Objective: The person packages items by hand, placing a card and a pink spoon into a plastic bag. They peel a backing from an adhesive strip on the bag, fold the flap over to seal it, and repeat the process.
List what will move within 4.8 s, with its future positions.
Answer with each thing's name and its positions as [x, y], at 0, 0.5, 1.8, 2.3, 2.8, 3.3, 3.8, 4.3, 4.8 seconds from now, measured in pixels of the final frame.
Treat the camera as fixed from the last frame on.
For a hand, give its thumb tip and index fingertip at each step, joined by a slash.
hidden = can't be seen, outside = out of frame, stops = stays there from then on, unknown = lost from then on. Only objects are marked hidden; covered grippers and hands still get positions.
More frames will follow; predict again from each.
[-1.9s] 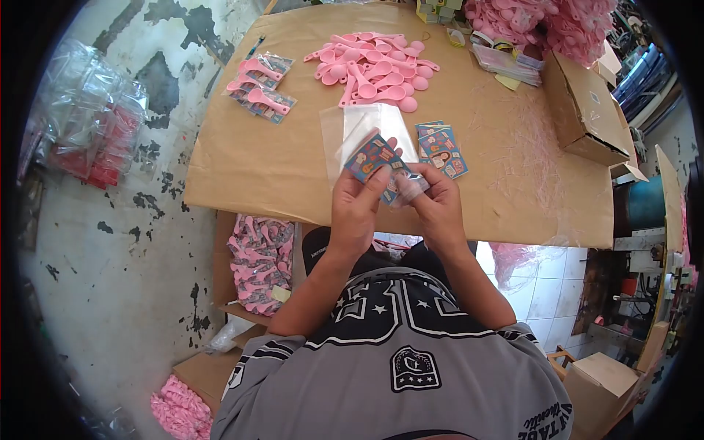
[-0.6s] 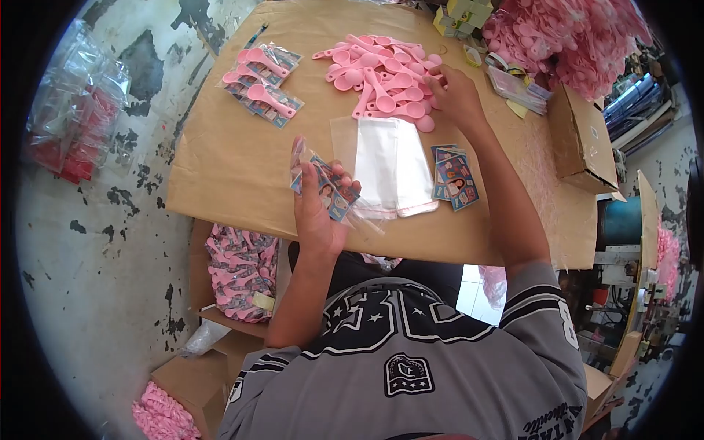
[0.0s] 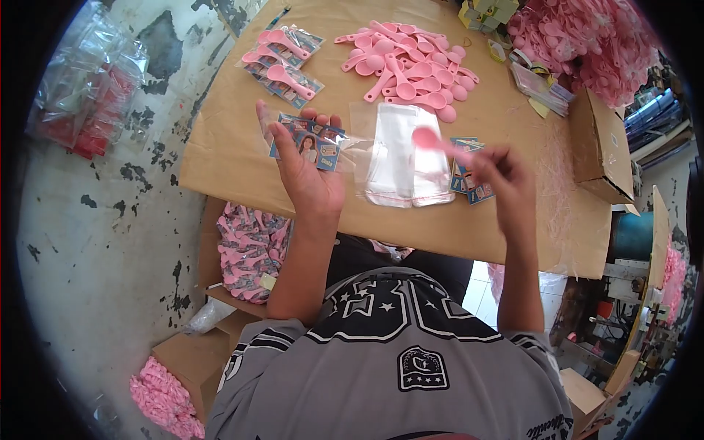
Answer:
blue picture card with yellow back: [308, 143] [378, 159] [417, 191] [425, 203] [426, 217] [430, 222] [429, 223] [424, 208] [436, 207]
clear plastic bag: [319, 146] [393, 171] [424, 205] [428, 188] [433, 202] [436, 206] [436, 208] [426, 197] [434, 204]
pink plastic spoon: [442, 146] [394, 171] [417, 179] hidden hidden hidden hidden hidden hidden
left hand: [267, 129]/[266, 103] [366, 135]/[386, 112] [415, 152]/[443, 153] [440, 189]/[439, 157] [440, 208]/[441, 157] [451, 210]/[448, 166] [444, 212]/[442, 164] [436, 193]/[437, 177] [441, 191]/[443, 177]
right hand: [479, 162]/[478, 158] [442, 204]/[447, 192] [447, 205]/[439, 188] [457, 195]/[471, 157] [461, 170]/[468, 157] [532, 161]/[539, 152] [466, 172]/[472, 163] [541, 177]/[544, 182] [472, 200]/[466, 191]

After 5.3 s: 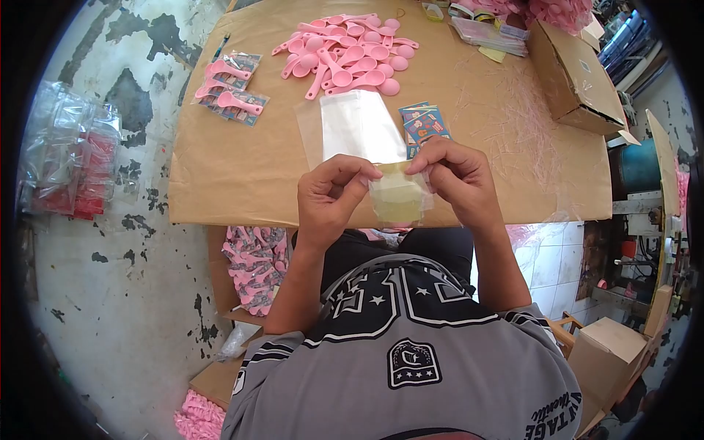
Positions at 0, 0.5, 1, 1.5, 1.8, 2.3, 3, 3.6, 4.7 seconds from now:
blue picture card with yellow back: [397, 194] [387, 190] [234, 121] [235, 127] stops
clear plastic bag: [397, 196] [387, 193] [231, 122] [233, 127] stops
blue picture card with yellow back: hidden hidden hidden [437, 125] [446, 119] [469, 117] [528, 95] [461, 97] [489, 89]
clear plastic bag: hidden [308, 135] [308, 135] [298, 133] [288, 146] [309, 138] [332, 143] [335, 148] [323, 153]
left hand: [363, 179]/[369, 172] [364, 177]/[362, 154] [257, 129]/[248, 119] [309, 150]/[294, 156] [301, 152]/[289, 143] [326, 152]/[313, 147] [316, 146]/[308, 131] [319, 151]/[321, 142] [321, 147]/[323, 138]
right hand: [428, 168]/[413, 171] [403, 172]/[400, 140] [466, 145]/[472, 135] [442, 136]/[453, 139] [458, 124]/[460, 126] [479, 125]/[473, 126] [542, 104]/[535, 104] [474, 99]/[469, 105] [502, 97]/[496, 99]

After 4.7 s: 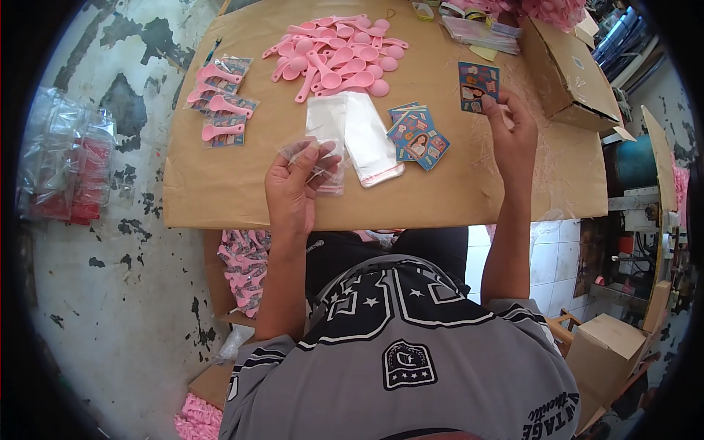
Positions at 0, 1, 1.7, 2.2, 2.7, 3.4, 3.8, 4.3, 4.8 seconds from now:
blue picture card with yellow back: [479, 88] [376, 167] [357, 137] [358, 168] [327, 156] [271, 181] [285, 186] [288, 181] [261, 173]
clear plastic bag: [310, 156] [330, 144] [351, 136] [347, 166] [326, 163] [273, 189] [287, 190] [290, 185] [269, 175]
pink plastic spoon: hidden hidden hidden hidden hidden hidden hidden [302, 32] [388, 78]
left hand: [309, 150]/[311, 141] [345, 141]/[337, 125] [377, 152]/[369, 132] [332, 132]/[325, 96] [317, 128]/[331, 111] [243, 156]/[261, 144] [264, 160]/[283, 152] [268, 158]/[290, 149] [229, 162]/[242, 146]
right hand: [492, 95]/[485, 97] [397, 169]/[394, 160] [390, 153]/[391, 145] [376, 174]/[380, 171] [361, 177]/[375, 149] [388, 44]/[392, 35] [304, 35]/[290, 32] [306, 36]/[301, 32] [430, 68]/[431, 67]

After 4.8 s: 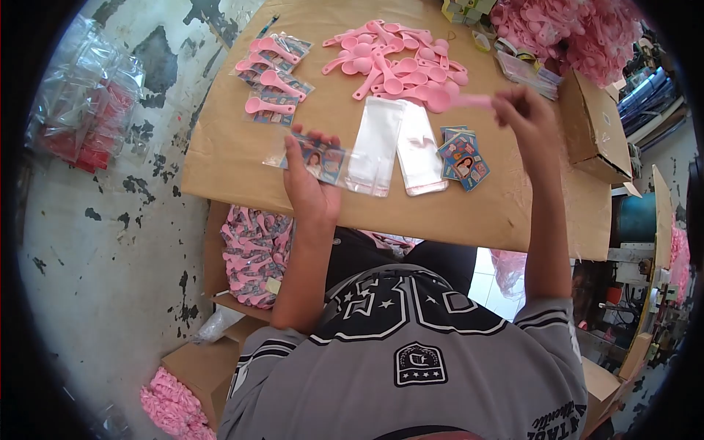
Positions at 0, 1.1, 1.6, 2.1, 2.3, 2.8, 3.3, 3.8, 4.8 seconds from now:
blue picture card with yellow back: [315, 158] [383, 158] [405, 177] [413, 188] [409, 194] [419, 206] [400, 195] [408, 185] [434, 195]
clear plastic bag: [328, 163] [394, 170] [414, 191] [418, 172] [417, 179] [424, 189] [403, 187] [411, 176] [434, 197]
pink plastic spoon: [458, 100] [378, 148] [408, 166] hidden hidden hidden hidden hidden hidden
left hand: [285, 140]/[300, 127] [366, 123]/[392, 119] [399, 134]/[426, 131] [436, 168]/[437, 146] [434, 171]/[427, 133] [438, 194]/[433, 146] [419, 175]/[414, 155] [424, 164]/[423, 148] [424, 176]/[428, 166]
right hand: [498, 102]/[497, 100] [424, 192]/[438, 157] [430, 193]/[419, 175] [443, 181]/[453, 147] [461, 154]/[472, 136] [452, 154]/[455, 142] [584, 151]/[578, 139] [460, 165]/[454, 158] [471, 182]/[472, 178]

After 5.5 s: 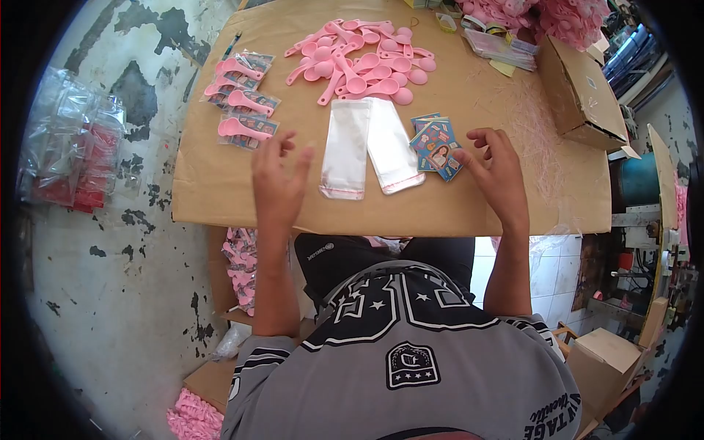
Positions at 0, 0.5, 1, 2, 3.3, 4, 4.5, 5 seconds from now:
blue picture card with yellow back: [442, 154] [467, 135] [462, 135] [442, 121] [390, 189] [375, 162] [363, 184] [339, 168]
clear plastic bag: [345, 148] [344, 148] [331, 152] [327, 150] [346, 162] [376, 166] [361, 187] [339, 173]
left hand: [313, 152]/[294, 139] [326, 147]/[314, 145] [312, 153]/[313, 136] [352, 162]/[358, 144] [360, 158]/[360, 142] [389, 173]/[385, 150] [342, 157]/[327, 112] [337, 147]/[340, 120]
right hand: [459, 153]/[474, 140] [473, 142]/[477, 141] [466, 143]/[464, 137] [446, 135]/[442, 123] [415, 192]/[413, 187] [400, 175]/[398, 170] [385, 187]/[390, 188] [370, 190]/[381, 172]

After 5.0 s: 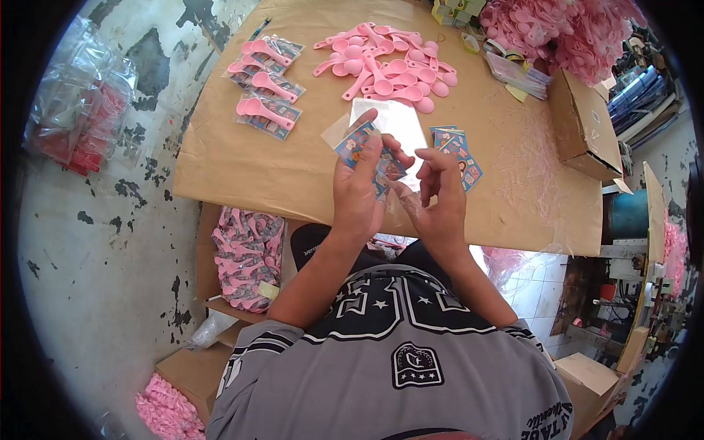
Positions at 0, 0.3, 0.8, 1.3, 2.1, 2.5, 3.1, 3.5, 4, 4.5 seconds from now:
blue picture card with yellow back: [371, 158] [316, 158] [319, 168] [319, 163] [322, 167] [308, 156] [383, 153] [390, 159] [415, 176] [413, 196]
clear plastic bag: [372, 163] [327, 165] [328, 174] [330, 171] [331, 175] [322, 162] [396, 164] [401, 171] [423, 199] [415, 179]
pink plastic spoon: hidden hidden hidden [399, 29] [492, 112] [475, 150] [396, 163] [388, 150] [417, 164] hidden
left hand: [372, 138]/[374, 115] [296, 131]/[304, 117] [301, 144]/[315, 131] [303, 142]/[320, 128] [301, 144]/[318, 131] [278, 142]/[296, 122] [359, 126]/[382, 112] [378, 133]/[397, 124] [411, 142]/[436, 141] [425, 170]/[429, 155]
right hand: [396, 185]/[410, 168] [417, 156]/[416, 146] [422, 49]/[421, 36] [403, 31]/[398, 19] [509, 112]/[511, 108] [501, 165]/[502, 161] [429, 198]/[433, 186] [423, 195]/[440, 166] [438, 191]/[431, 175] [430, 186]/[436, 157]

